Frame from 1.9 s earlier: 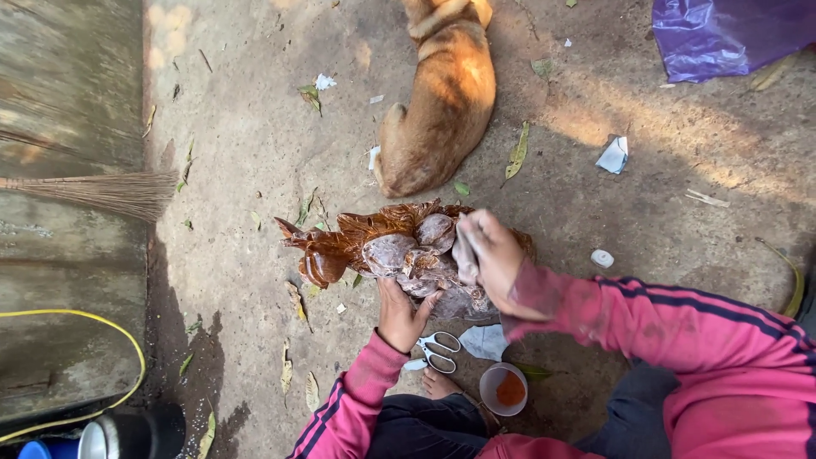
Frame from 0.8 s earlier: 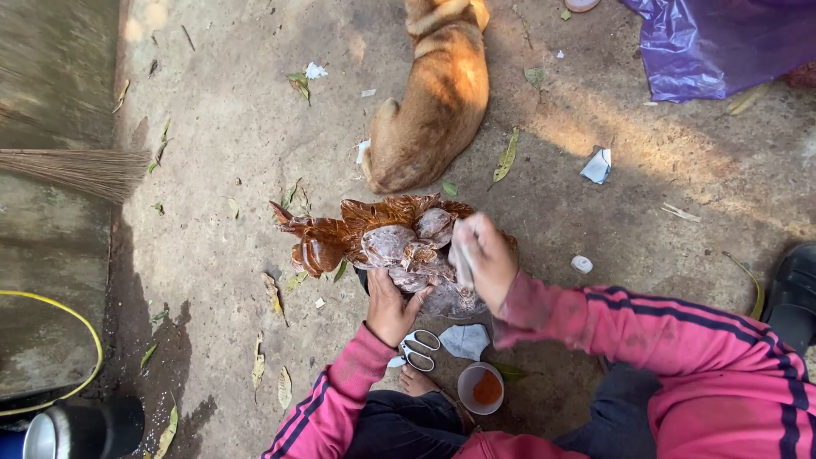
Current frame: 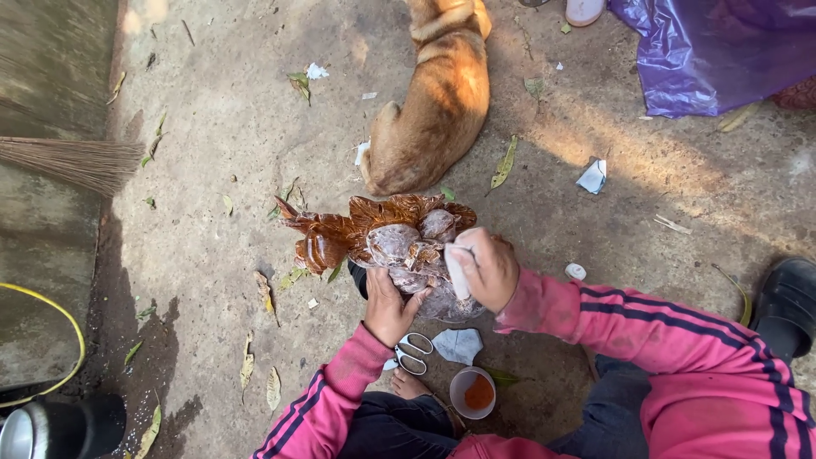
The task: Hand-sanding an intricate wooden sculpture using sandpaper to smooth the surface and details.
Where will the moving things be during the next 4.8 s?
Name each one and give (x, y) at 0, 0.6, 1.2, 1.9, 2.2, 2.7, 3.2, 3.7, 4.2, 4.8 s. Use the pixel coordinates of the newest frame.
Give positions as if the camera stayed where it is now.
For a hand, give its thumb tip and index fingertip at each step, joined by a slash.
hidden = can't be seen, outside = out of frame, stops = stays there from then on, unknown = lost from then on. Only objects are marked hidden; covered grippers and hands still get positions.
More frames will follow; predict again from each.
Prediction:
folded piece of sandpaper: (456, 272) (468, 242) (472, 221) (473, 221) (466, 222) (431, 197) (439, 204) (438, 204) (423, 216) (431, 203)
right hand: (463, 237)/(465, 237) (468, 230)/(471, 224) (468, 224)/(465, 217) (474, 222)/(467, 217) (466, 226)/(460, 218) (429, 203)/(427, 196) (438, 203)/(433, 203) (435, 204)/(431, 201) (423, 223)/(416, 217) (428, 205)/(427, 204)

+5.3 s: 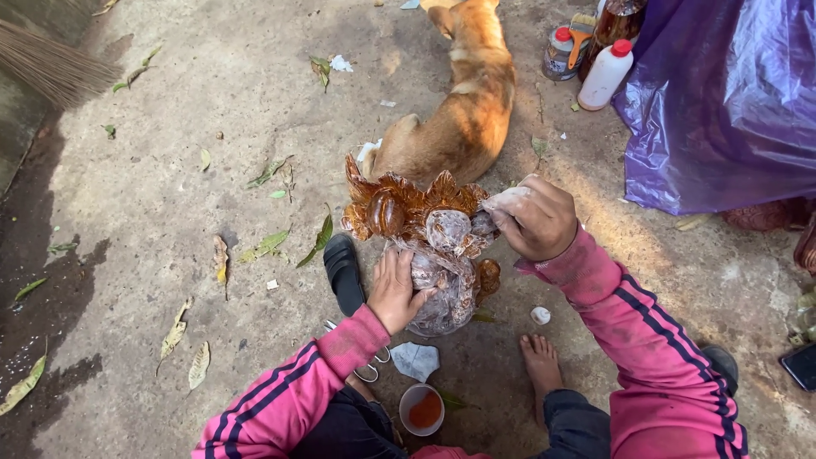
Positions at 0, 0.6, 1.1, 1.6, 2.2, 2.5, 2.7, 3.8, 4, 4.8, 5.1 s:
folded piece of sandpaper: (500, 200) (502, 206) (504, 216) (500, 222) (506, 231) (505, 230) (498, 233) (495, 206) (490, 211) (485, 211) (482, 211)
right hand: (492, 208)/(491, 205) (503, 207)/(499, 206) (500, 211)/(499, 209) (499, 210)/(496, 206) (502, 215)/(499, 216) (503, 217)/(503, 215) (498, 217)/(500, 216) (492, 213)/(485, 209) (488, 215)/(481, 211) (485, 222)/(479, 215) (482, 223)/(476, 215)

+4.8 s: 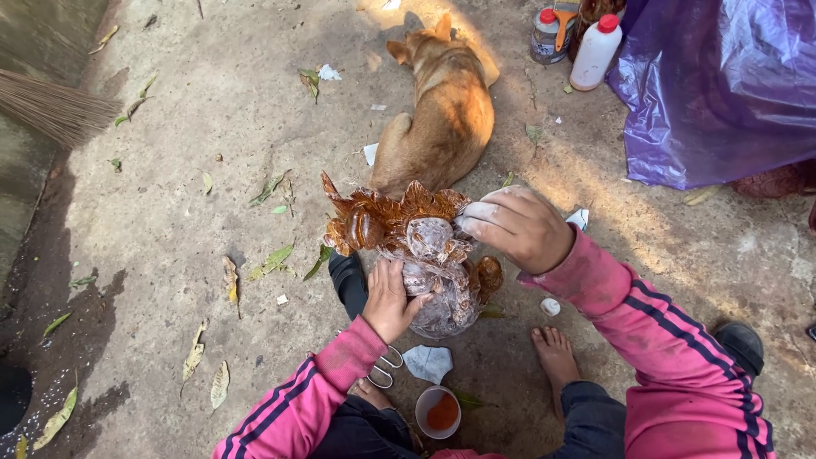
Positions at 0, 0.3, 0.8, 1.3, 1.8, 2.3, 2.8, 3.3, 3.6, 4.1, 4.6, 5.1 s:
carved wooden sculpture: (418, 250) (418, 249) (418, 248) (418, 246) (421, 248) (424, 246) (424, 246) (430, 244) (436, 242) stops
folded piece of sandpaper: (467, 218) (466, 217) (484, 211) (474, 223) (488, 217) (482, 230) (493, 218) (488, 243) (456, 226) (451, 227) (473, 239) (510, 229)
left hand: (431, 298)/(405, 263) (431, 298)/(405, 263) (430, 297)/(405, 261) (431, 296)/(406, 260) (432, 296)/(407, 260) (433, 295)/(408, 259) (432, 294)/(407, 258) (433, 293)/(420, 245) (434, 298)/(426, 244) (438, 301)/(426, 246) (437, 302)/(426, 244) (437, 300)/(425, 239)
right hand: (468, 229)/(461, 222) (467, 229)/(460, 222) (484, 218)/(479, 217) (488, 229)/(480, 227) (493, 225)/(485, 223) (497, 236)/(484, 234) (497, 225)/(491, 224) (484, 245)/(486, 242) (448, 232)/(451, 231) (449, 229)/(449, 234) (466, 237)/(469, 245) (509, 227)/(511, 227)

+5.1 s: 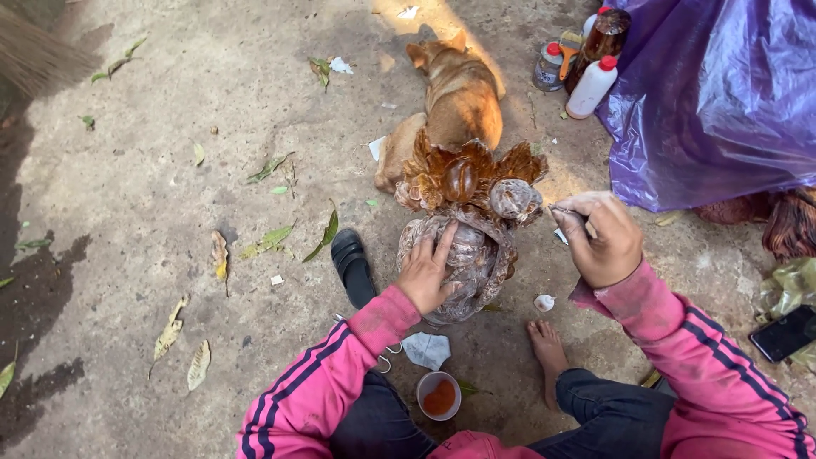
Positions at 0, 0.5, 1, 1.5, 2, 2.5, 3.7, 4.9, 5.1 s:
folded piece of sandpaper: (558, 212) (534, 198) (528, 208) (535, 193) (527, 205) (534, 205) (537, 200) (534, 236) (535, 236)
right hand: (558, 210)/(560, 210) (534, 197)/(525, 197) (531, 216)/(519, 208) (542, 200)/(531, 196) (539, 206)/(525, 205) (540, 209)/(530, 202) (540, 201)/(533, 200) (526, 217)/(539, 220) (526, 215)/(541, 220)

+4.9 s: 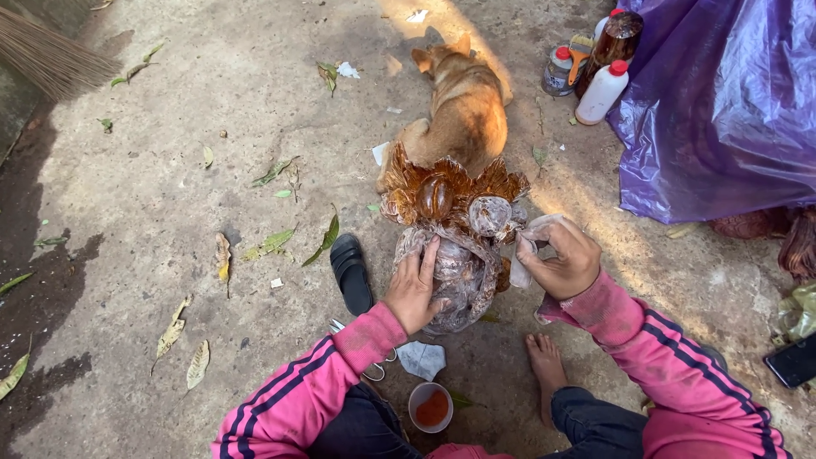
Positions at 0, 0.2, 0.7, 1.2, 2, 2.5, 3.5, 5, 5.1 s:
folded piece of sandpaper: (524, 255) (524, 256) (520, 260) (521, 259) (540, 245) (532, 262) (523, 252) (460, 289) (456, 293)
right hand: (517, 235)/(530, 239) (516, 234)/(531, 239) (517, 234)/(532, 239) (519, 234)/(535, 237) (543, 218)/(550, 222) (532, 229)/(541, 226) (515, 230)/(524, 229) (458, 273)/(456, 269) (454, 276)/(453, 274)

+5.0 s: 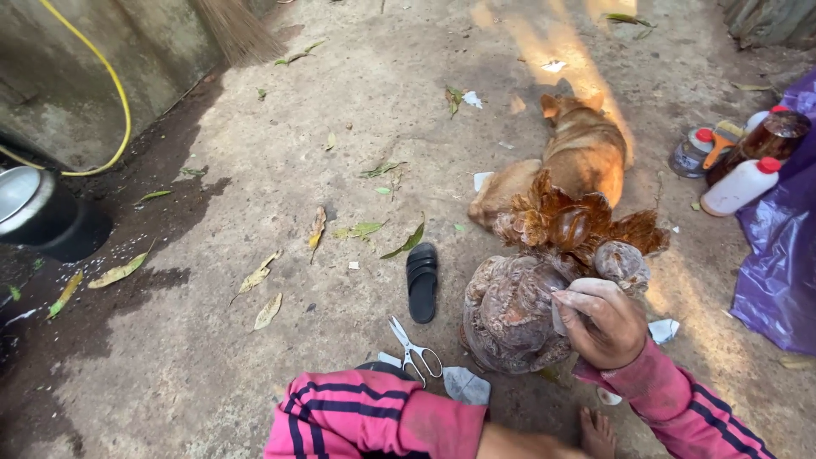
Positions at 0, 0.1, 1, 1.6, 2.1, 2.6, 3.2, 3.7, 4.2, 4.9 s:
folded piece of sandpaper: (560, 314) (555, 316) (544, 276) (529, 280) (524, 288) (569, 285) (584, 262) (580, 264) (576, 265) (573, 268)
right hand: (560, 298)/(562, 293) (556, 300)/(558, 297) (539, 287)/(534, 284) (529, 289)/(525, 285) (530, 288)/(525, 286) (573, 267)/(573, 273) (585, 250)/(583, 265) unknown

